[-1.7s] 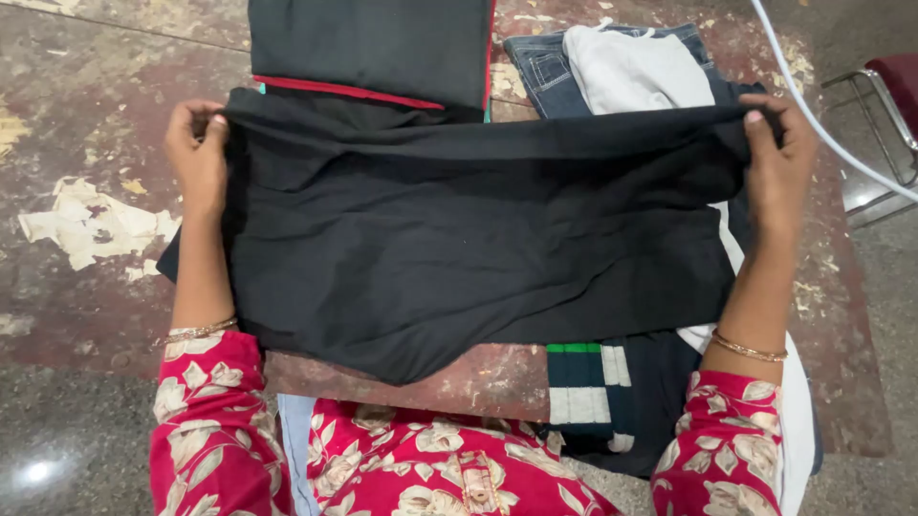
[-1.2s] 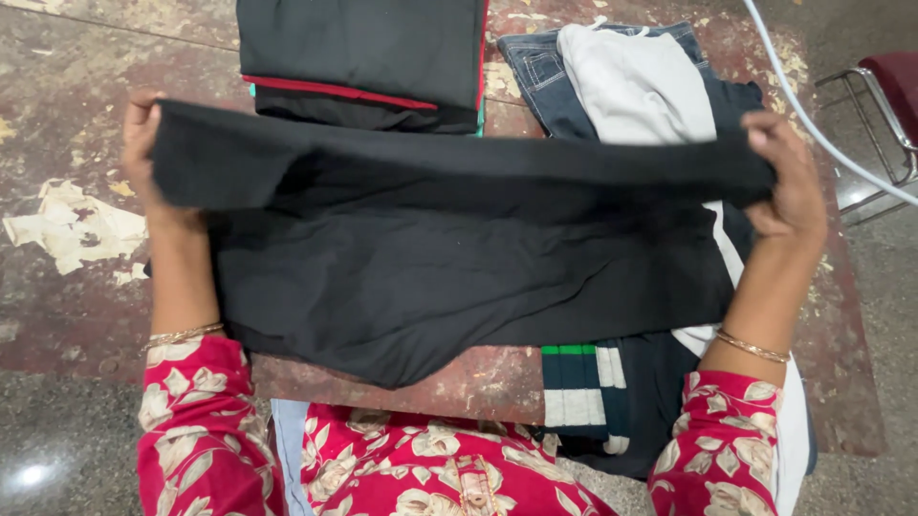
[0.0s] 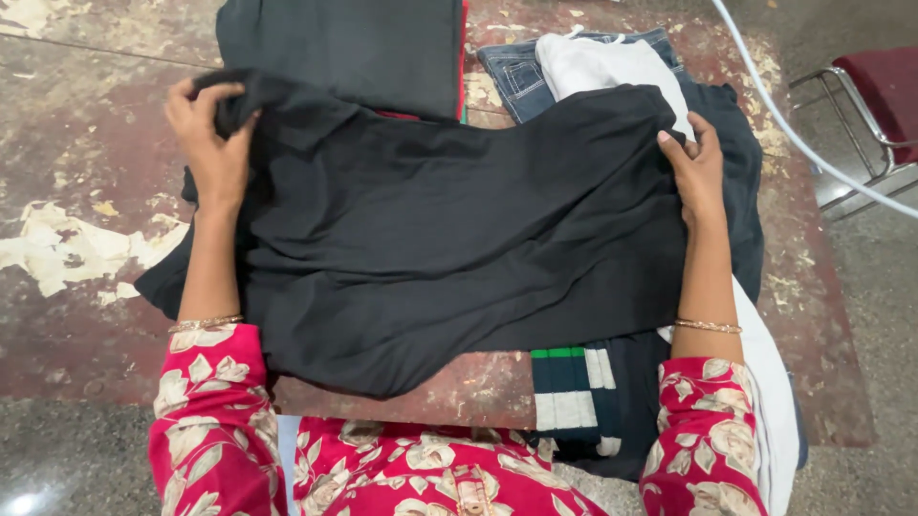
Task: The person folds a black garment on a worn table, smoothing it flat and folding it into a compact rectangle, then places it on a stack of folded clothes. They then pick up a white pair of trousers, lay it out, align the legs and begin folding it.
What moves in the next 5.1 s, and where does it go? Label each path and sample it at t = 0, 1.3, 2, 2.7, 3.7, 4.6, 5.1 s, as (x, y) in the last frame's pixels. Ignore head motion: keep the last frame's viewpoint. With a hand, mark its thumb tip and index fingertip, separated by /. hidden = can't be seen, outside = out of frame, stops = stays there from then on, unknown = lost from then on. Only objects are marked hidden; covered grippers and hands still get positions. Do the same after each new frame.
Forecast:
black T-shirt: (452, 229) (436, 209) (435, 209) (434, 205) (433, 165) stops
right hand: (663, 137)/(687, 114) (672, 133)/(697, 93) (673, 238)/(672, 226) (684, 225)/(676, 223) (676, 180)/(683, 167) (692, 150)/(699, 147) (689, 153)/(695, 151)

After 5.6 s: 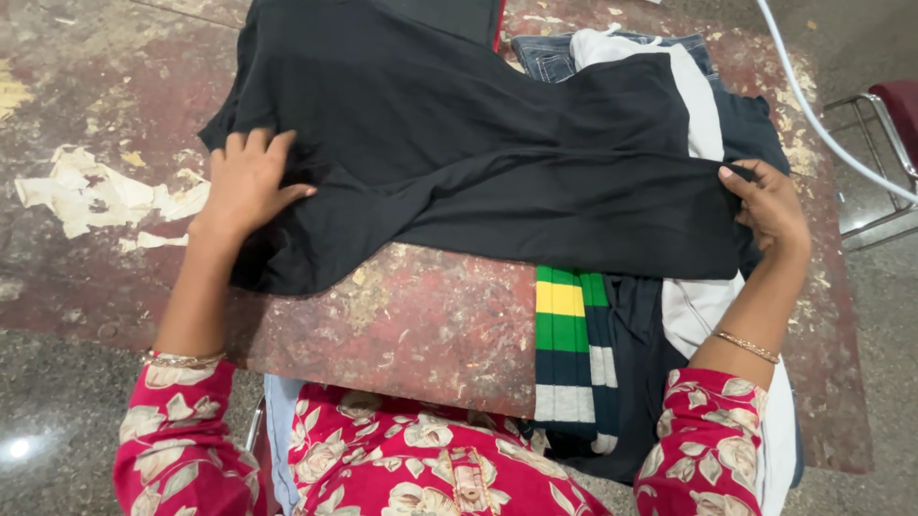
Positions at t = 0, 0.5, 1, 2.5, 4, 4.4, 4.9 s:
black T-shirt: (465, 161) (454, 162) (463, 231) (453, 212) (450, 202) stops
left hand: (313, 193)/(298, 145) (131, 164)/(134, 159) (55, 420)/(89, 397) (117, 319)/(112, 325) (199, 232)/(194, 224) (276, 278)/(259, 264) (351, 311)/(348, 275)
right hand: (720, 172)/(726, 171) (770, 198)/(775, 196) (802, 350)/(786, 332) (707, 330)/(732, 327) (692, 249)/(711, 243) (678, 233)/(702, 235) (672, 169)/(705, 145)

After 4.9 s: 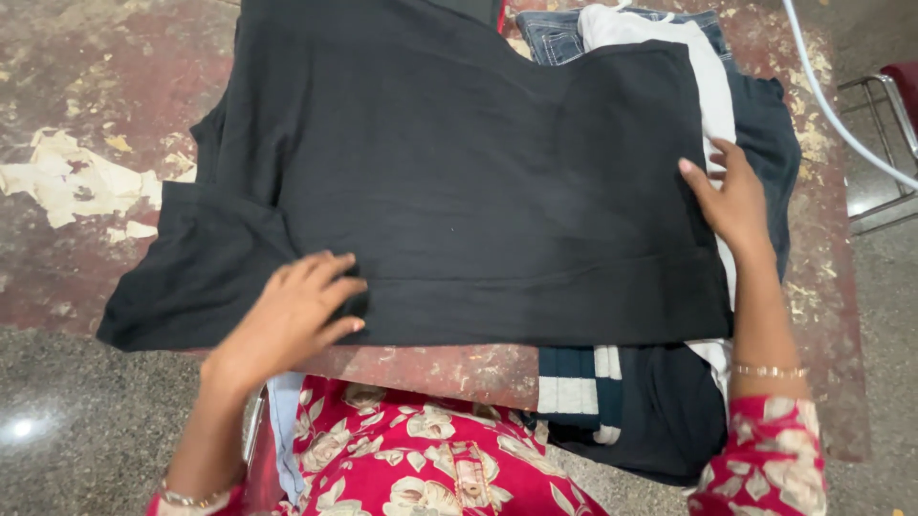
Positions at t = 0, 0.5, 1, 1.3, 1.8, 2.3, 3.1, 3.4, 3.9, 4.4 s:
left hand: (350, 313)/(346, 275) (232, 159)/(208, 136) (160, 128)/(140, 116) (159, 135)/(132, 95) (253, 136)/(212, 94) (298, 204)/(280, 175) outside outside outside/(616, 466) (292, 269)/(264, 221)
right hand: (682, 166)/(716, 141) (689, 125)/(701, 107) (692, 127)/(695, 117) (692, 128)/(695, 119) (703, 128)/(715, 113) (697, 138)/(706, 119) (700, 139)/(706, 120) (700, 140)/(708, 121) (703, 139)/(711, 120) (712, 136)/(735, 115)

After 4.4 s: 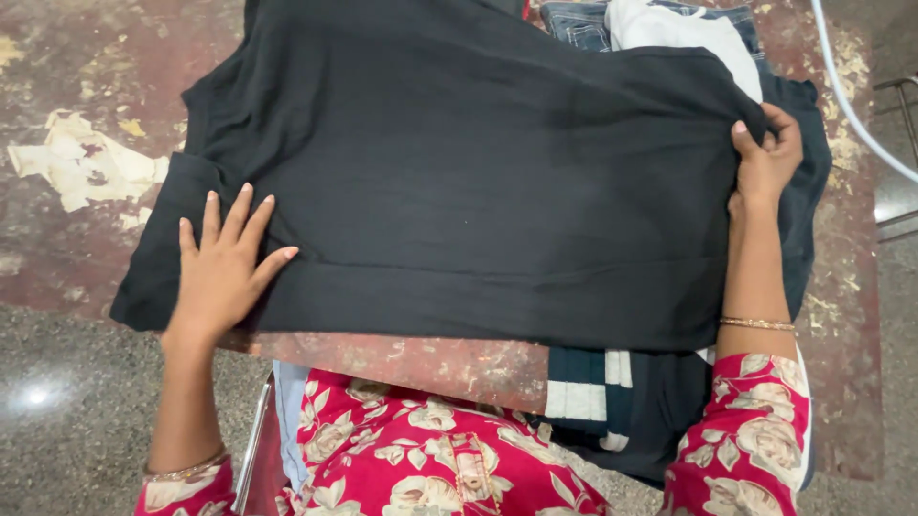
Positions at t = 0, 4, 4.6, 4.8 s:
black T-shirt: (456, 186) (472, 175) (457, 202) (456, 213)
left hand: (295, 247)/(267, 198) outside (167, 57)/(187, 57) (200, 136)/(218, 133)
right hand: (732, 127)/(757, 107) (760, 132)/(765, 87) (840, 126)/(823, 135) (833, 142)/(819, 152)

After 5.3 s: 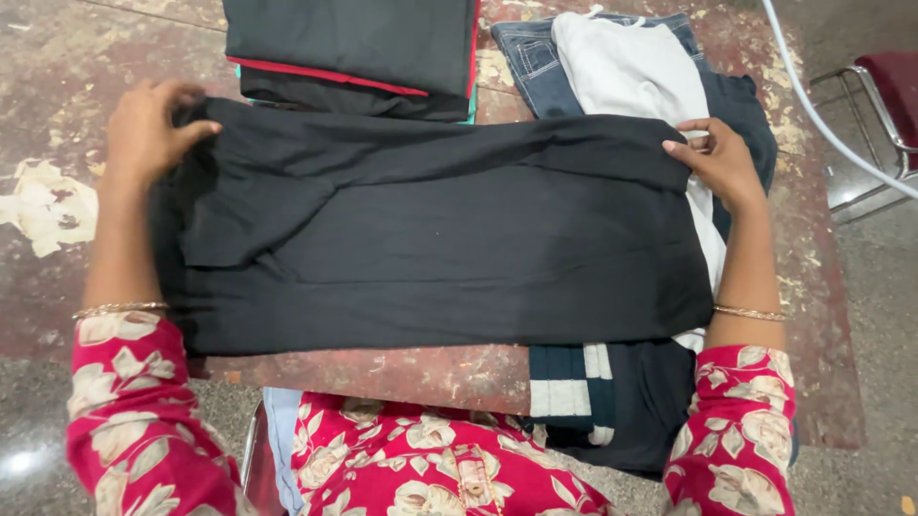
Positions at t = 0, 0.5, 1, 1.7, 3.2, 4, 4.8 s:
black T-shirt: (427, 232) (429, 234) (439, 234) (443, 233) (437, 198) (437, 189) (438, 186)
left hand: (210, 125)/(189, 92) (188, 118)/(153, 99) (181, 95)/(167, 86) (164, 108)/(105, 46) (169, 101)/(145, 77) (167, 165)/(147, 153) (123, 196)/(127, 172)
right hand: (672, 145)/(683, 130) (704, 117)/(704, 111) (691, 116)/(695, 112) (710, 106)/(708, 110) (681, 115)/(685, 105) (677, 126)/(684, 112) (683, 124)/(693, 114)

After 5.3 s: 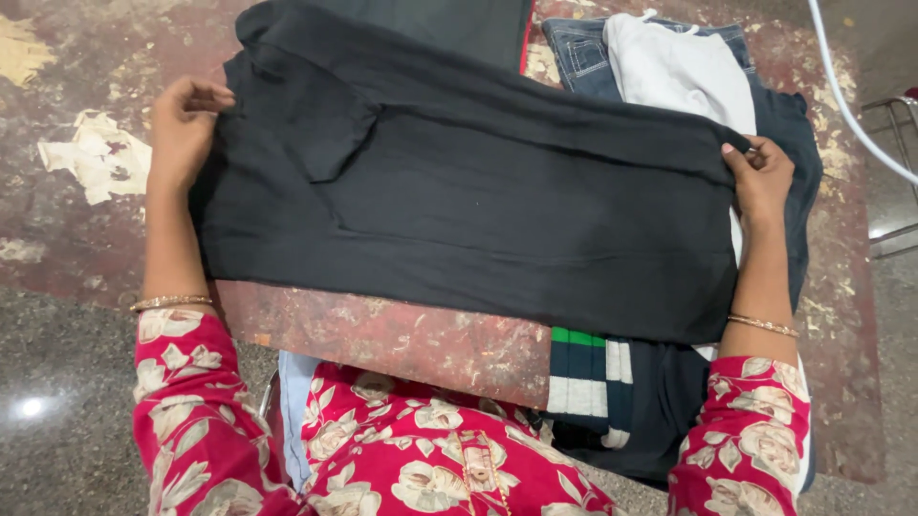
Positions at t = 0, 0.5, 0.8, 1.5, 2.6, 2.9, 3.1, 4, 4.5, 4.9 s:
left hand: (213, 114)/(228, 92) (287, 164)/(239, 157) (281, 172)/(237, 158) (262, 152)/(270, 148) (282, 151)/(262, 128) (277, 119)/(232, 87) (257, 117)/(216, 75) (242, 137)/(221, 126) stops
right hand: (725, 149)/(736, 141) (724, 152)/(732, 145) (726, 153)/(734, 146) (726, 155)/(733, 148) (725, 154)/(731, 146) (724, 154)/(731, 146) (725, 154)/(732, 146) (726, 279)/(730, 258) (746, 273)/(745, 269) (737, 292)/(750, 279)

